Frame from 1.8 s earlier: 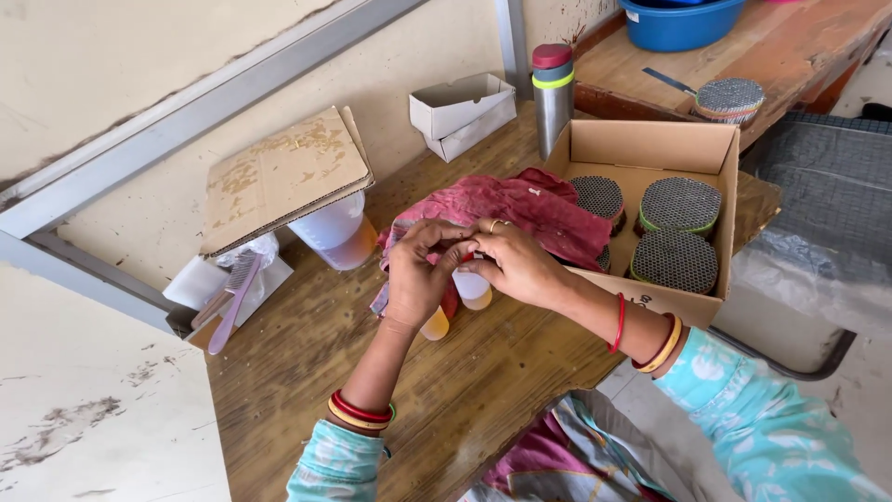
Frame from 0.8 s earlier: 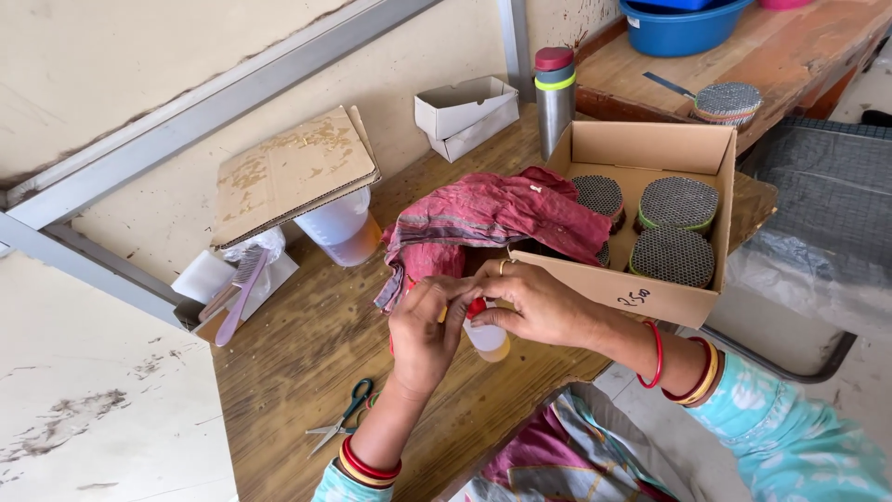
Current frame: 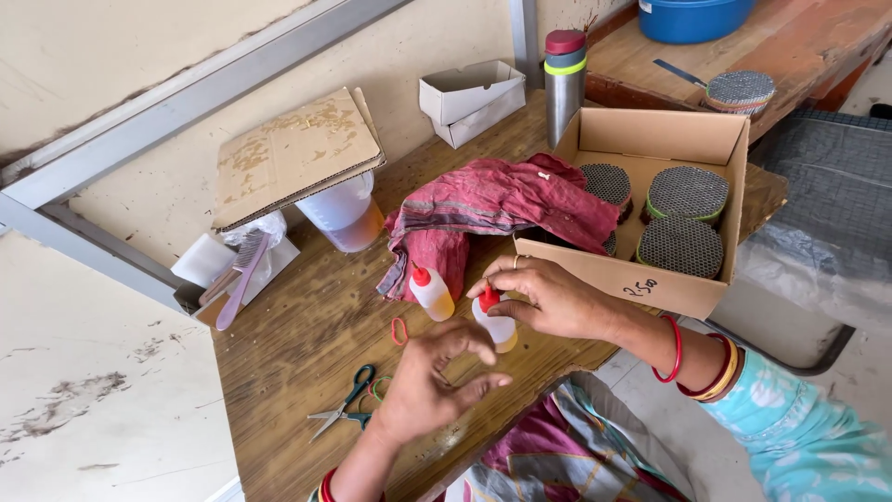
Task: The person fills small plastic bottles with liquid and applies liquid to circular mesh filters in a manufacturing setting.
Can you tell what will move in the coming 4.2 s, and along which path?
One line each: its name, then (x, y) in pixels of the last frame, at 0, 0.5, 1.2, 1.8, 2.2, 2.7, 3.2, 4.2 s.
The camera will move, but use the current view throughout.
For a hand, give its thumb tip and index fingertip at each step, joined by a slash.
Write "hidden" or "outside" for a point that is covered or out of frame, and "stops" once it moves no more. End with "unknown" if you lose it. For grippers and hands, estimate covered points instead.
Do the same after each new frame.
small translucent plastic bottle: (496, 323) (465, 332) (460, 377) (419, 340) (362, 308) (353, 309) (341, 314) (341, 314)
small translucent plastic bottle: (432, 296) (432, 296) (432, 296) (432, 296) (432, 296) (432, 296) (444, 292) (450, 314)
red nozzle cap: (489, 298) (472, 304) (471, 348) (411, 315) (441, 278) (479, 352) (472, 367) (472, 367)
left hand: (494, 360)/(476, 345) (484, 341)/(458, 313) (474, 368)/(469, 332) (454, 354)/(443, 317) (396, 315)/(376, 297) (393, 311)/(320, 271) (450, 298)/(408, 261) (465, 320)/(461, 300)
right hand: (493, 316)/(473, 296) (465, 333)/(470, 304) (473, 367)/(450, 350) (427, 332)/(409, 307) (466, 269)/(440, 244) (478, 370)/(459, 312) (428, 280)/(439, 261) (435, 300)/(407, 250)

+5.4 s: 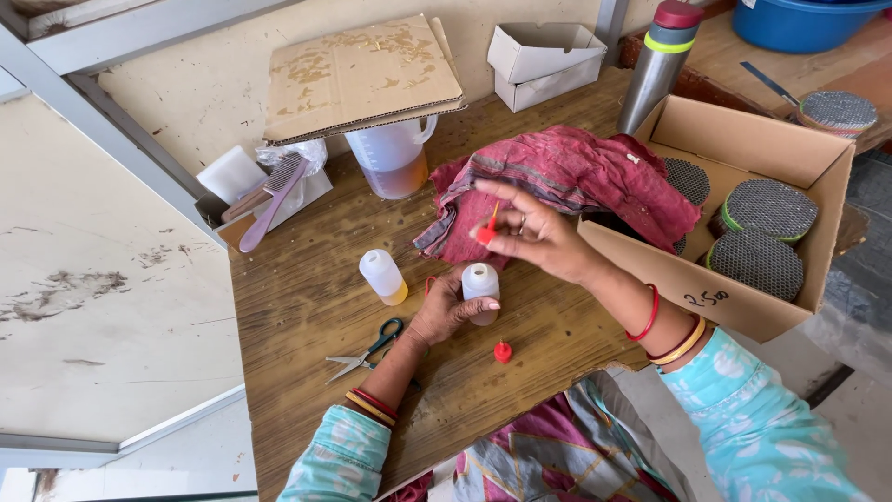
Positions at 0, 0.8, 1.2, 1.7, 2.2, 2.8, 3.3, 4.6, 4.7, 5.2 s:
small translucent plastic bottle: (481, 293) (491, 283) (562, 234) (554, 226) (538, 249) (543, 237) (540, 232) (573, 253) (565, 257) (556, 253)
red nozzle cap: (486, 234) (532, 300) (537, 277) (537, 277) (537, 277) (537, 277) (537, 277) hidden hidden hidden
red cloth with grey stripe: (560, 174) (560, 174) (592, 175) (590, 179) (575, 196) (573, 184) (573, 182) (586, 184) (577, 189) (560, 200)
left hand: (496, 306)/(493, 280) (499, 293)/(480, 258) (481, 196)/(461, 165) (498, 204)/(514, 206) (492, 245)/(497, 237) (505, 235)/(509, 223) (504, 227)/(504, 218) (539, 245)/(553, 227) (523, 252)/(529, 240) (508, 255)/(508, 244)
right hand: (493, 246)/(479, 190) (500, 320)/(501, 243) (516, 256)/(522, 214) (508, 248)/(515, 209) (513, 262)/(514, 237) (509, 266)/(513, 245) (506, 258)/(508, 234) (524, 279)/(520, 257) (522, 284)/(520, 261) (526, 271)/(531, 234)

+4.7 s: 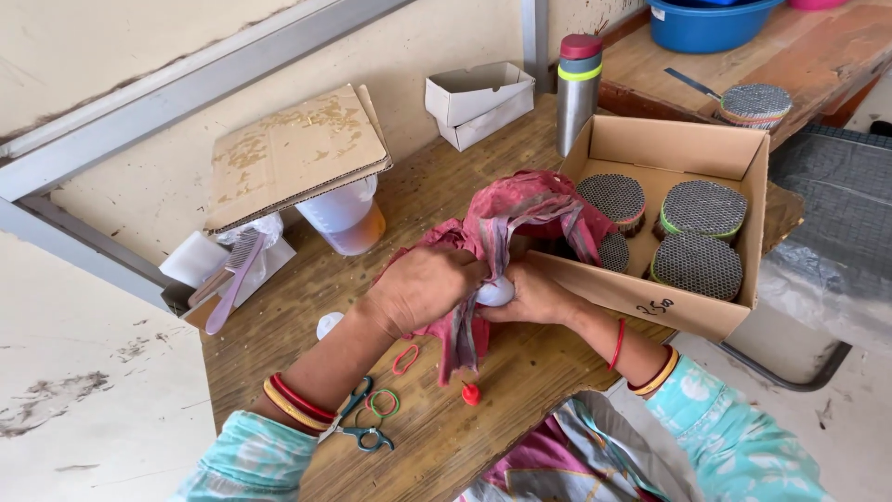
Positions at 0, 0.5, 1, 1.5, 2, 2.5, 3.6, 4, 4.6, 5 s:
small translucent plastic bottle: (495, 291) (486, 289) (508, 267) (519, 307) (471, 375) (449, 377) (443, 376) (447, 370) (461, 368) (453, 362)
red cloth with grey stripe: (505, 223) (498, 233) (494, 226) (490, 247) (476, 241) stops
teal-handled scissors: (351, 424) (351, 424) (351, 424) (351, 424) (348, 411) (331, 385) (359, 341) (355, 362) (379, 381) (379, 369)
left hand: (468, 288)/(473, 275) (460, 292)/(458, 281) (423, 242)/(414, 239) (417, 303)/(424, 277) (331, 429)/(338, 395) (372, 406)/(373, 390) (404, 371)/(398, 363) (381, 369)/(387, 365) (402, 401)/(390, 381) (454, 390)/(443, 373)
right hand: (482, 315)/(478, 293) (486, 303)/(483, 266) (484, 285)/(492, 252) (490, 336)/(497, 303) (459, 420)/(449, 376) (440, 420)/(431, 372) (434, 406)/(426, 360) (431, 402)/(429, 359) (441, 407)/(439, 370) (437, 378)/(433, 349)

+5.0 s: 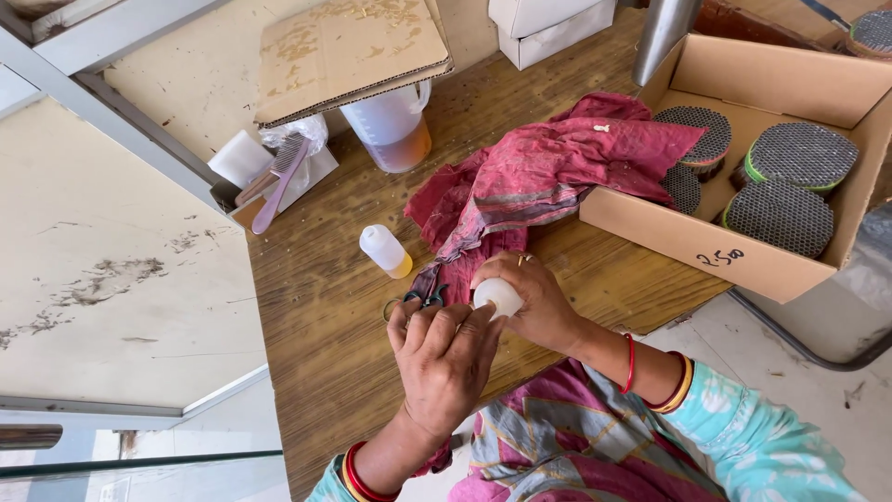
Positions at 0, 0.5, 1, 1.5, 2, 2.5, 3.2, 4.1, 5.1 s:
small translucent plastic bottle: (496, 298) (525, 293) (549, 277) (569, 269) (535, 299) (468, 331) hidden (472, 321) (472, 320)
red cloth with grey stripe: (537, 173) (537, 173) (540, 164) (557, 161) (524, 178) stops
teal-handled scissors: (422, 296) (422, 296) (422, 296) (422, 296) (422, 296) (406, 308) (458, 347) (452, 295) (452, 333)
left hand: (500, 327)/(491, 307) (452, 362)/(450, 352) (478, 281)/(453, 235) (512, 263)/(513, 234) (441, 301)/(438, 282) (407, 335)/(394, 299) (466, 352)/(448, 310) (496, 341)/(458, 288) (495, 340)/(459, 291)
right hand: (477, 312)/(477, 283) (489, 326)/(498, 289) (515, 310)/(523, 276) (538, 299)/(543, 269) (510, 343)/(508, 302) (477, 349)/(458, 287) (500, 351)/(460, 311) (480, 298)/(462, 264) (476, 328)/(470, 313)

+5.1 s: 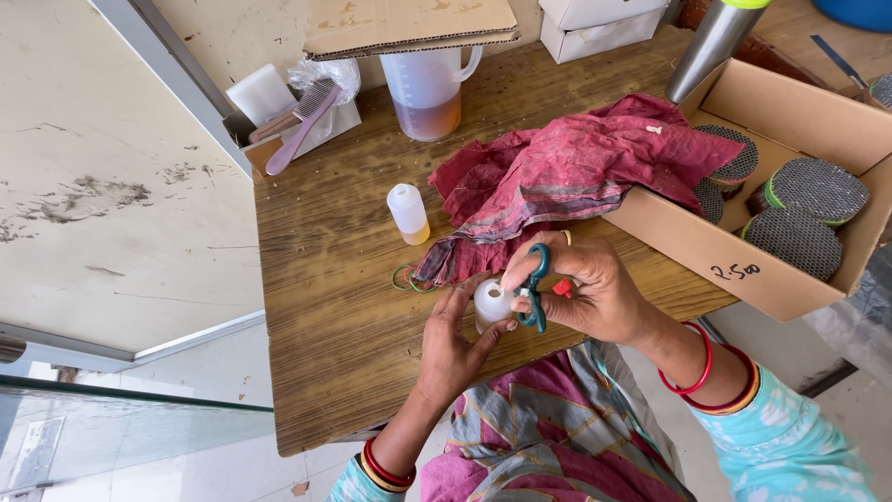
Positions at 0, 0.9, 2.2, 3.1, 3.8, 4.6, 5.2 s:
small translucent plastic bottle: (493, 304) (487, 307) (496, 322) (496, 310) (485, 316) (495, 305) (495, 305)
red cloth with grey stripe: (569, 170) (569, 170) (588, 172) (593, 153) stops
teal-handled scissors: (530, 293) (592, 251) (627, 219) (565, 235) stops
left hand: (514, 327)/(486, 274) (503, 326)/(478, 278) (562, 120)/(550, 114) (491, 317)/(495, 277) (471, 306)/(454, 273) (498, 387)/(488, 362) (473, 403)/(525, 379)
right hand: (519, 304)/(516, 288) (590, 266)/(585, 248) (613, 229)/(629, 223) (534, 283)/(521, 248) (492, 340)/(483, 279) (548, 365)/(553, 362) (495, 413)/(486, 385)

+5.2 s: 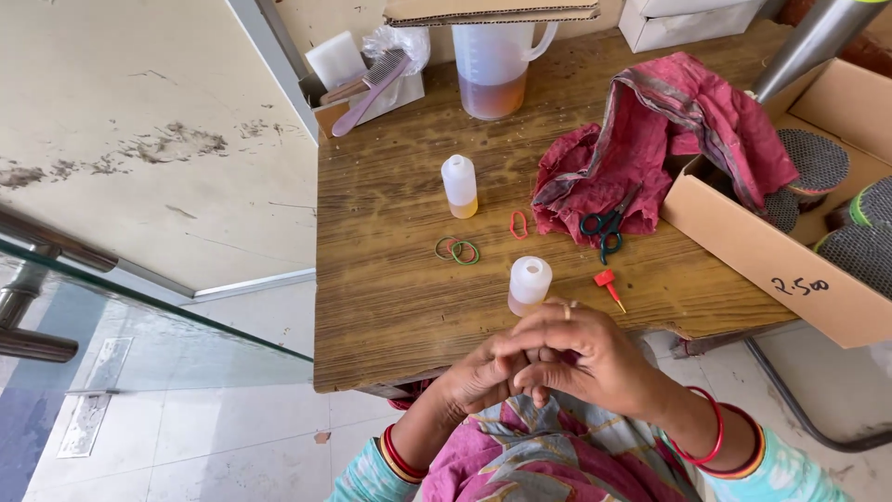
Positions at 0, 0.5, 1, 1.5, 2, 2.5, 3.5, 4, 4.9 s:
small translucent plastic bottle: (528, 286) (528, 286) (528, 286) (528, 286) (528, 286) (528, 286) (551, 271) (523, 191) (527, 183)
stained flat cardboard sheet: (491, 8) (491, 8) (491, 8) (491, 8) (491, 8) (491, 8) (491, 8) (491, 8) outside
orange rubber band: (519, 223) (519, 223) (519, 223) (519, 223) (519, 223) (519, 223) (519, 223) (496, 241) (485, 263)
bunch of green and red rubber bands: (457, 251) (457, 251) (457, 251) (457, 251) (457, 251) (457, 251) (457, 251) (456, 252) (451, 277)
left hand: (501, 364)/(554, 354) (516, 382)/(574, 348) (528, 332)/(524, 301) (510, 341)/(503, 329) (494, 147)/(485, 144) outside (471, 220)/(451, 194) (498, 289)/(503, 256) outside
right hand: (523, 370)/(518, 345) (555, 358)/(547, 364) (572, 314)/(524, 318) (589, 291)/(540, 293) (581, 188)/(568, 148) (561, 148)/(549, 107) (553, 299)/(531, 263) (519, 204)/(510, 173) (529, 29)/(550, 38)

